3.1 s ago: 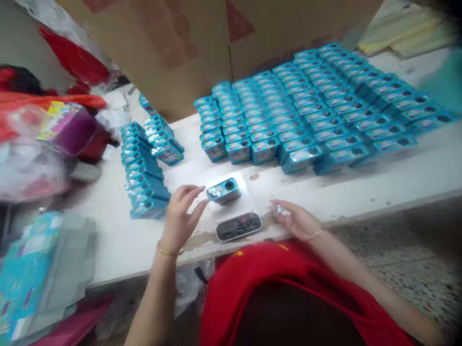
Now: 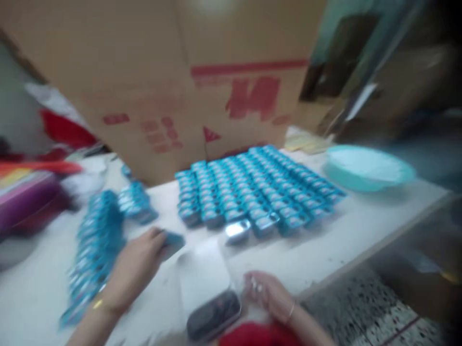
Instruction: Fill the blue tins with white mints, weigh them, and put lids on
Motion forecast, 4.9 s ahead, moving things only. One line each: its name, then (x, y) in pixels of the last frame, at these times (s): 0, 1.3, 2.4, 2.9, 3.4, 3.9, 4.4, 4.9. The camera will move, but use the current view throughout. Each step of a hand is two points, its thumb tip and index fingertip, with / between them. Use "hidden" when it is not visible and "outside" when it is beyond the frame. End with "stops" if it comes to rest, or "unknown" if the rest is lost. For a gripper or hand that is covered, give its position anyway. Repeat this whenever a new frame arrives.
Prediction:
blue mint tin: (170, 244) (197, 278) stops
handful of white mints: hidden (258, 293) (216, 307) (249, 295) (238, 302) (223, 306) (235, 298) (255, 295)
left hand: (175, 246)/(166, 254) (172, 293)/(172, 279) (189, 289)/(194, 287) (179, 284)/(182, 275) (182, 283)/(182, 286) (186, 281)/(189, 281) (181, 282)/(181, 268) (189, 293)/(185, 265)

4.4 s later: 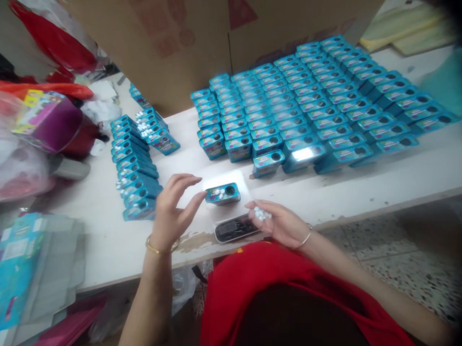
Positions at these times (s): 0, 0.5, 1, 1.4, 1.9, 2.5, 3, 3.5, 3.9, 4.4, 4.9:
blue mint tin: (222, 194) (222, 194) (224, 193) (229, 191) (229, 191) (221, 175) (213, 151) stops
blue mint tin: (167, 144) (167, 144) (167, 144) (167, 144) (167, 144) (167, 144) (167, 144) (170, 149) (232, 188) (222, 191) (222, 191)
handful of white mints: (261, 213) (281, 214) (278, 215) (269, 218) (271, 217) (277, 238) (293, 224) (292, 221) (288, 230) (293, 225) (283, 222)
left hand: (208, 195)/(207, 184) (216, 205)/(210, 183) (220, 201)/(216, 188) (221, 193)/(220, 192) (226, 212)/(226, 193) (223, 182)/(219, 167) (197, 141)/(188, 130) (171, 150)/(167, 152) (232, 194)/(229, 187) (184, 195)/(182, 191) (192, 205)/(190, 200)
right hand: (257, 203)/(250, 206) (277, 205)/(271, 203) (272, 205)/(267, 205) (262, 205)/(256, 209) (264, 207)/(259, 210) (270, 227)/(266, 232) (284, 219)/(282, 213) (286, 213)/(282, 209) (281, 219)/(276, 218) (287, 217)/(283, 214) (279, 213)/(271, 210)

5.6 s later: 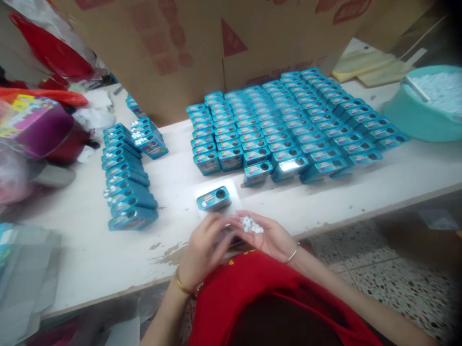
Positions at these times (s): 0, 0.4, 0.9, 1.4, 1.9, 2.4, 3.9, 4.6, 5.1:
blue mint tin: (214, 200) (214, 200) (216, 194) (203, 171) (204, 169) (209, 170) stops
blue mint tin: (154, 148) (154, 148) (154, 148) (154, 148) (154, 148) (151, 140) (186, 209) stops
handful of white mints: (252, 225) (254, 222) (264, 218) (263, 216) (262, 217) (264, 208) (263, 227) (238, 228) (227, 228)
left hand: (228, 232)/(231, 221) (228, 219)/(231, 213) (214, 205)/(209, 184) (205, 174)/(198, 157) (203, 172)/(200, 161) (154, 142)/(148, 136) (138, 232)/(136, 228) (158, 225)/(161, 216) (179, 209)/(186, 208)
right hand: (249, 216)/(240, 213) (251, 212)/(243, 210) (261, 209)/(254, 208) (260, 208)/(253, 207) (257, 207)/(251, 206) (256, 203)/(254, 200) (258, 220)/(250, 217) (232, 221)/(224, 220) (219, 221)/(212, 222)

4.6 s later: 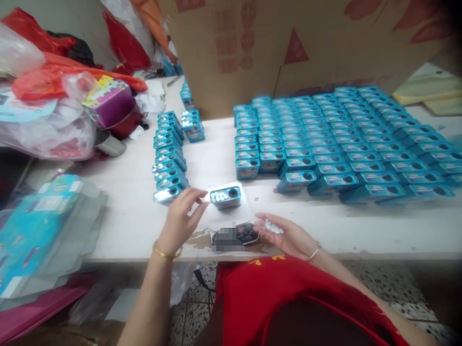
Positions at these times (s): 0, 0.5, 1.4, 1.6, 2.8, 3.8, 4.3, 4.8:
blue mint tin: (225, 197) (225, 197) (225, 197) (225, 197) (225, 197) (225, 197) (225, 197) (250, 184)
handful of white mints: (273, 227) (263, 224) (265, 225) (260, 218) (284, 229) (285, 228) stops
left hand: (206, 203)/(209, 196) (226, 194)/(230, 194) (257, 225)/(260, 227) (249, 210)/(253, 209) (208, 191)/(207, 192) (217, 199)/(213, 181) (210, 194)/(208, 184) (253, 190)/(254, 176)
right hand: (267, 218)/(259, 216) (256, 215)/(249, 215) (256, 214)/(252, 211) (254, 208)/(247, 206) (278, 218)/(271, 215) (281, 218)/(272, 214) stops

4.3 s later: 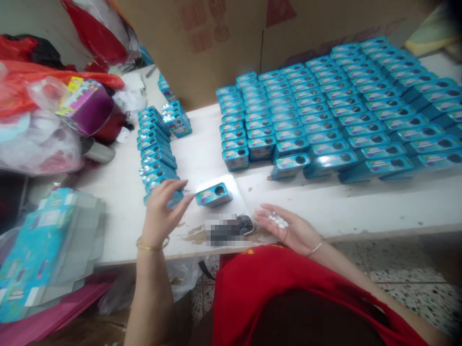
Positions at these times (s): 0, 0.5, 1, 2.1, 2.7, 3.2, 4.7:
blue mint tin: (214, 195) (238, 177) (262, 158) stops
blue mint tin: (160, 199) (160, 199) (160, 199) (218, 196) (211, 199) (210, 200) (224, 202)
handful of white mints: (278, 220) (279, 218) (286, 218) (278, 225) (275, 225) (265, 220) (252, 205)
left hand: (193, 196)/(190, 185) (239, 185)/(239, 169) (247, 167)/(244, 148) (221, 202)/(217, 197) (174, 205)/(174, 200) (212, 209)/(204, 191) (213, 207)/(217, 194)
right hand: (272, 209)/(264, 207) (273, 206)/(266, 205) (277, 209)/(271, 205) (270, 214)/(263, 214) (269, 214)/(261, 213) (258, 208)/(251, 210) (247, 192)/(244, 190)

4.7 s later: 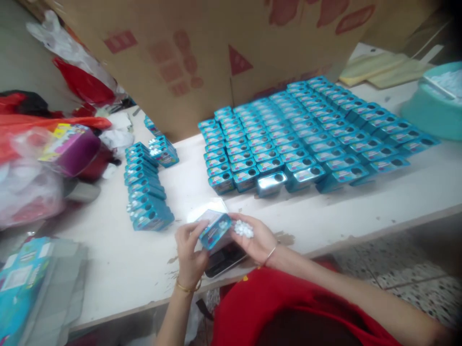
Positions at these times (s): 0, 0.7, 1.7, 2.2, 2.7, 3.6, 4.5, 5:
blue mint tin: (215, 231) (199, 229) (199, 229) (199, 229) (199, 229) (199, 229) (226, 203) (220, 183)
handful of white mints: (243, 229) (260, 240) (253, 241) (250, 243) (246, 245) (264, 237) (264, 235) (268, 234)
left hand: (206, 237)/(208, 223) (218, 252)/(207, 237) (247, 245)/(253, 243) unknown
right hand: (236, 217)/(233, 215) (254, 227)/(246, 226) (246, 229)/(238, 228) unknown

